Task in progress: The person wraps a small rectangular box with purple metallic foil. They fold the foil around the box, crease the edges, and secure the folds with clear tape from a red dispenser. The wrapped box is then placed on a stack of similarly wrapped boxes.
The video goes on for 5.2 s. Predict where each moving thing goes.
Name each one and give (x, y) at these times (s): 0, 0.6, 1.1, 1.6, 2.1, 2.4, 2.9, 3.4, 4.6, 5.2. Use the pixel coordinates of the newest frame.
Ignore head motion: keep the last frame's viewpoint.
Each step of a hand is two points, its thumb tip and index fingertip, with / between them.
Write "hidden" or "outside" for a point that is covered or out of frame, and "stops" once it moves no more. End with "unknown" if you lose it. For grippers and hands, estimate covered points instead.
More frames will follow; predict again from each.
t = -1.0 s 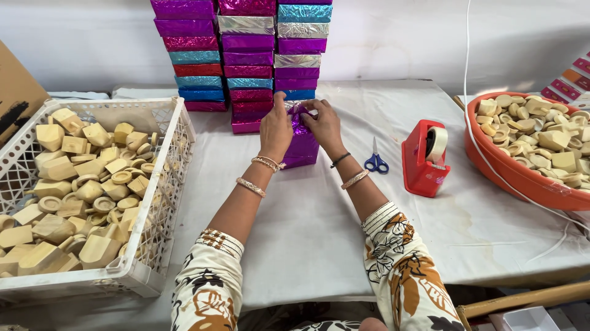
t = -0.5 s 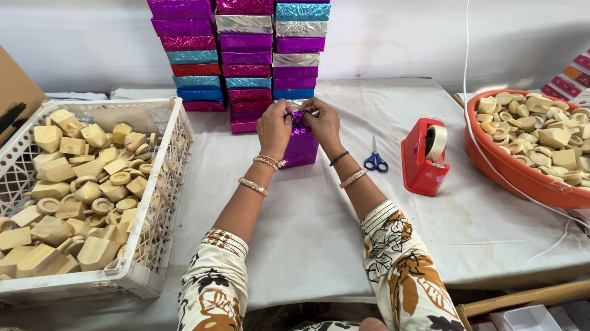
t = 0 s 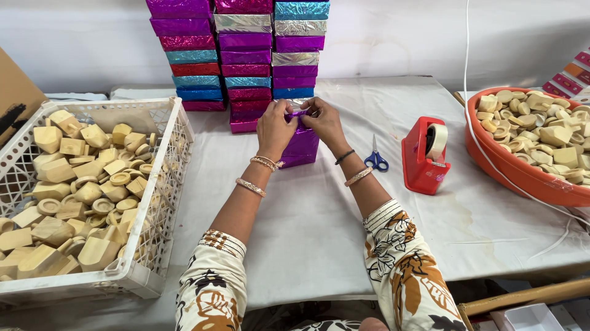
left hand: (294, 118)/(288, 111) (291, 125)/(292, 122) (288, 127)/(295, 127) (300, 134)/(303, 115) (291, 135)/(297, 121) (289, 135)/(296, 121) (287, 136)/(291, 123) stops
right hand: (304, 116)/(304, 110) (306, 123)/(306, 121) (308, 134)/(304, 125) (307, 131)/(303, 125) (307, 129)/(305, 123) (305, 131)/(303, 123) (400, 132)/(407, 133) (440, 152)/(446, 160) (450, 159)/(456, 160) (443, 166)/(443, 167)

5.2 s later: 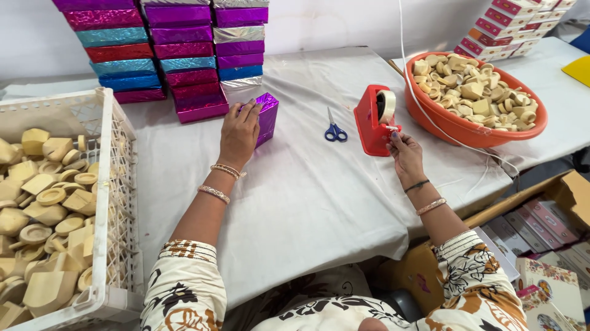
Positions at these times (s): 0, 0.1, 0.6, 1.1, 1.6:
piece of clear tape: (393, 130) (393, 129) (395, 133) (327, 115) (269, 100)
right hand: (396, 133)/(395, 134) (396, 134)/(396, 135) (396, 135)/(398, 136) (324, 121)/(326, 121) (270, 99)/(272, 101)

